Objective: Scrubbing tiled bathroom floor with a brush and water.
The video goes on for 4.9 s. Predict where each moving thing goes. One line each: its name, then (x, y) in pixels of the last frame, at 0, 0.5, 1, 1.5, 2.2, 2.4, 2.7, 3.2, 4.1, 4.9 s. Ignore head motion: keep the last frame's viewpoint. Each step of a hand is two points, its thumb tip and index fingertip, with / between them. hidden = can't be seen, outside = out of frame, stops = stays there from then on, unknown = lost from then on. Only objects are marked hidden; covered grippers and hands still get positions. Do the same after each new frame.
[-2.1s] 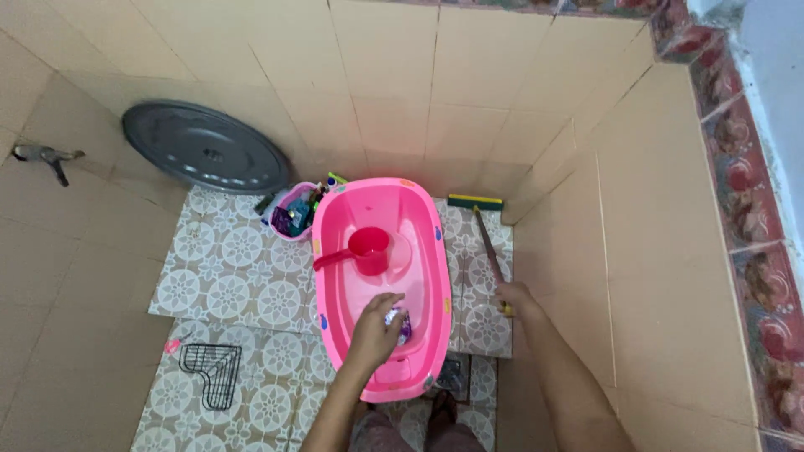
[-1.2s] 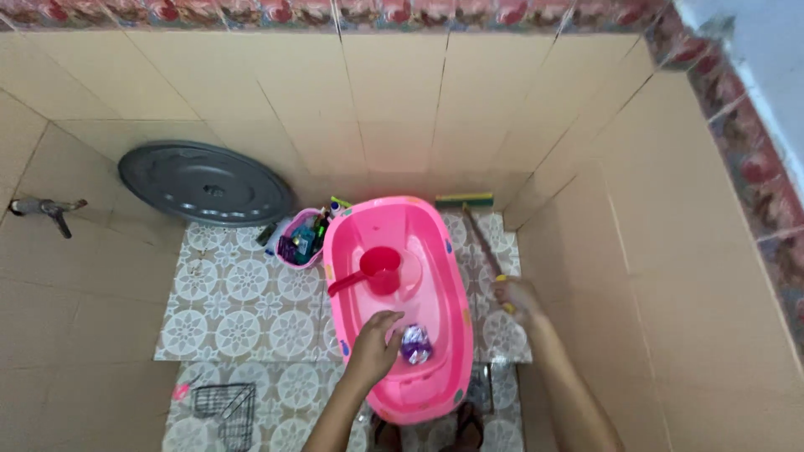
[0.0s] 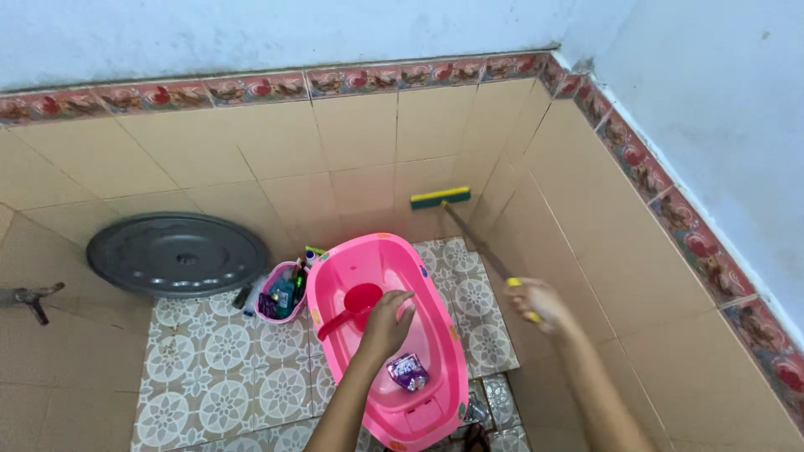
long-handled green and yellow scrub brush: (479, 244) (484, 240) (520, 222) (490, 238) (472, 233) (455, 234) (455, 246) (465, 260) (465, 261) (490, 325)
left hand: (413, 307)/(412, 293) (432, 302)/(432, 286) (429, 298)/(428, 283) (443, 304)/(441, 291) (425, 301)/(420, 290) (425, 300)/(420, 288) (416, 310)/(410, 299) (422, 315)/(418, 306) (424, 319)/(421, 309) (423, 339)/(421, 327)
right hand: (510, 288)/(505, 284) (506, 281)/(506, 279) (556, 293)/(551, 285) (514, 292)/(520, 293) (502, 269)/(500, 274) (479, 266)/(482, 266) (470, 262)/(472, 262) (496, 294)/(493, 294) (495, 305)/(494, 296) (529, 388)/(521, 377)

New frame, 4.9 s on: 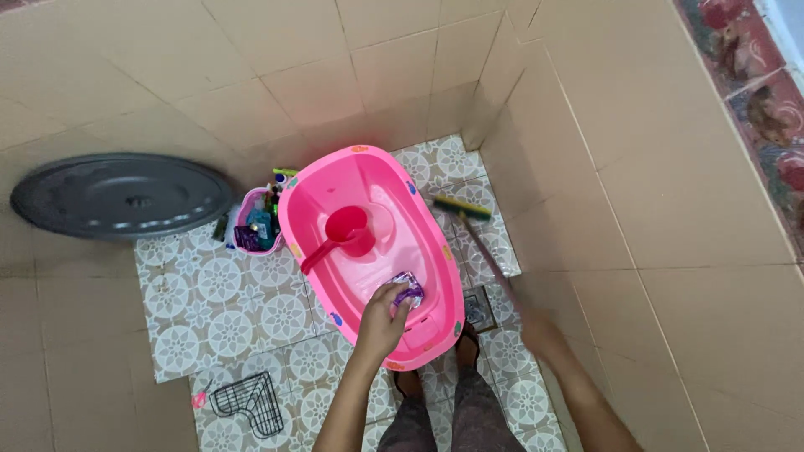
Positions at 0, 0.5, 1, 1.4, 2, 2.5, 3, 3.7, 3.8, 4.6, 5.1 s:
long-handled green and yellow scrub brush: (487, 256) (489, 239) (507, 223) (522, 259) (517, 233) (473, 237) (466, 237) (489, 272) (485, 267) (544, 351) (537, 335)
left hand: (408, 300)/(405, 284) (420, 285)/(419, 269) (431, 294)/(428, 278) (433, 292)/(431, 274) (448, 285)/(446, 270) (432, 288)/(430, 272) (422, 299)/(420, 281) (444, 326)/(443, 307) (445, 336)/(443, 317) (508, 418)/(501, 395) (516, 392)/(508, 369)
right hand: (526, 320)/(519, 308) (529, 299)/(534, 292) (531, 279)/(533, 281) (550, 321)/(552, 322) (521, 290)/(525, 287) (499, 300)/(500, 281) (503, 285)/(504, 277) (526, 336)/(519, 317) (521, 323)/(519, 315) (582, 427)/(580, 395) (573, 397)/(559, 355)

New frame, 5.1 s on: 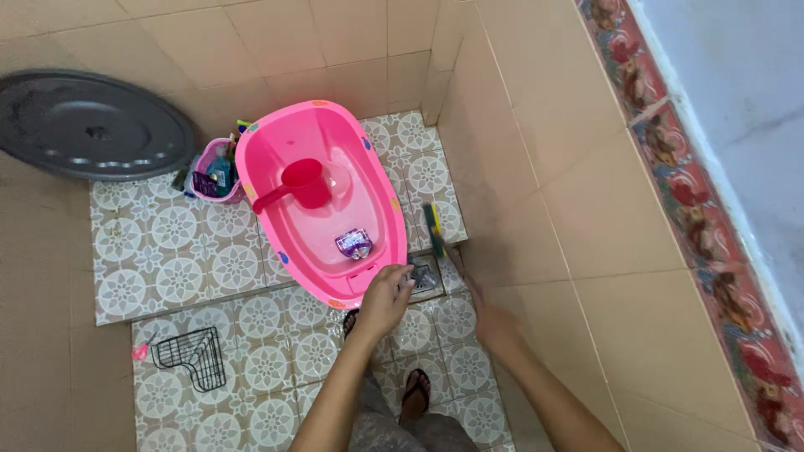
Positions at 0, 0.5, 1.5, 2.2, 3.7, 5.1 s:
long-handled green and yellow scrub brush: (455, 261) (450, 181) (394, 162) (423, 173) (427, 320) (395, 373)
left hand: (411, 284)/(409, 268) (368, 239)/(369, 227) (317, 191)/(321, 177) (320, 195)/(324, 184) (380, 347)/(383, 327) (297, 419)/(301, 396)
right hand: (480, 315)/(473, 280) (455, 238)/(462, 231) (419, 229)/(420, 208) (435, 232)/(440, 227) (446, 401)/(454, 378) (412, 449)/(423, 430)

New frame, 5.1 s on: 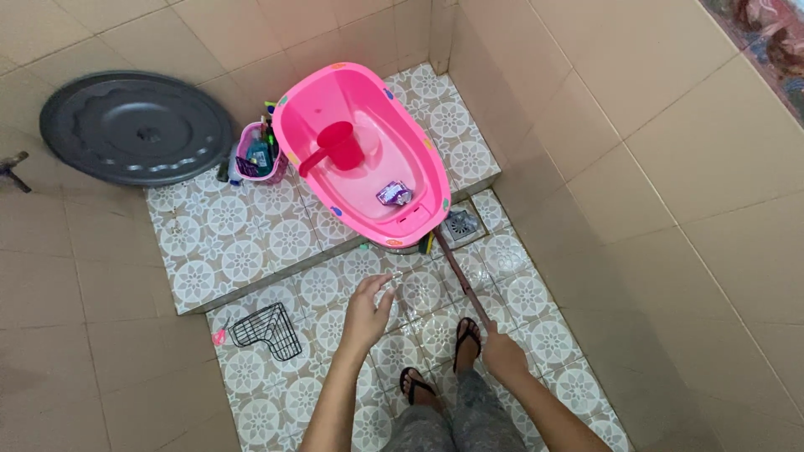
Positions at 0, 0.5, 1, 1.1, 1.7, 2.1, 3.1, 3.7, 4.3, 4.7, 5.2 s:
long-handled green and yellow scrub brush: (459, 274) (487, 218) (490, 232) (490, 236) (480, 231) (505, 234) (457, 101) (412, 66) (413, 57) (411, 17) (414, 37)
left hand: (392, 291)/(390, 275) (406, 275)/(404, 261) (459, 255)/(460, 243) (459, 260)/(457, 247) (450, 257)/(449, 245) (457, 235)/(457, 223) (405, 159)/(403, 149) (374, 86)/(374, 79) (370, 79)/(370, 72) (370, 64)/(369, 57) (365, 77)/(363, 70)
right hand: (488, 332)/(494, 319) (512, 265)/(512, 260) (506, 289)/(501, 297) (498, 294)/(498, 299) (484, 291)/(488, 284) (522, 300)/(528, 293) (481, 151)/(478, 147) (440, 113)/(440, 108) (431, 102)/(440, 96) (436, 76)/(436, 78) (428, 81)/(428, 84)

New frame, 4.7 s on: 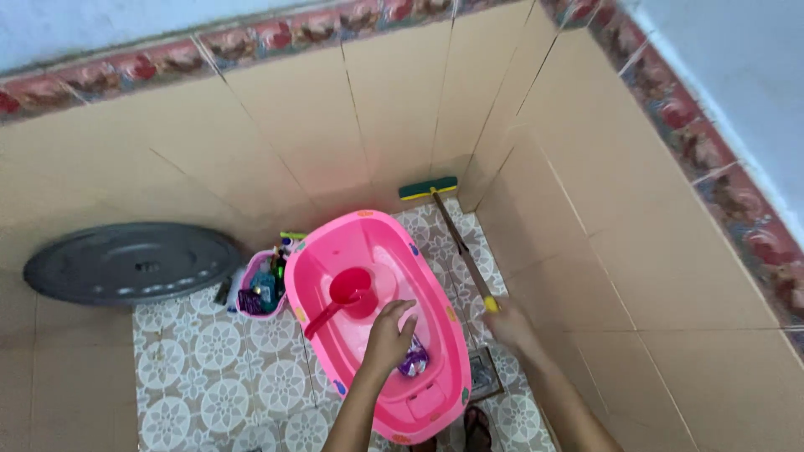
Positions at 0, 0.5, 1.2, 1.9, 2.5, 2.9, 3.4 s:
long-handled green and yellow scrub brush: (460, 242) (457, 242) (453, 261) (486, 289) (510, 323) (481, 291) (488, 336)
left hand: (414, 317)/(413, 302) (407, 329)/(404, 313) (428, 327)/(426, 312) (449, 314)/(445, 301) (450, 324)/(447, 310) (439, 340)/(439, 324) (454, 378)/(454, 361)
right hand: (484, 317)/(484, 314) (469, 292)/(468, 293) (487, 312)/(485, 301) (528, 347)/(525, 342) (557, 402)/(556, 392) (506, 359)/(506, 346) (511, 401)/(510, 403)

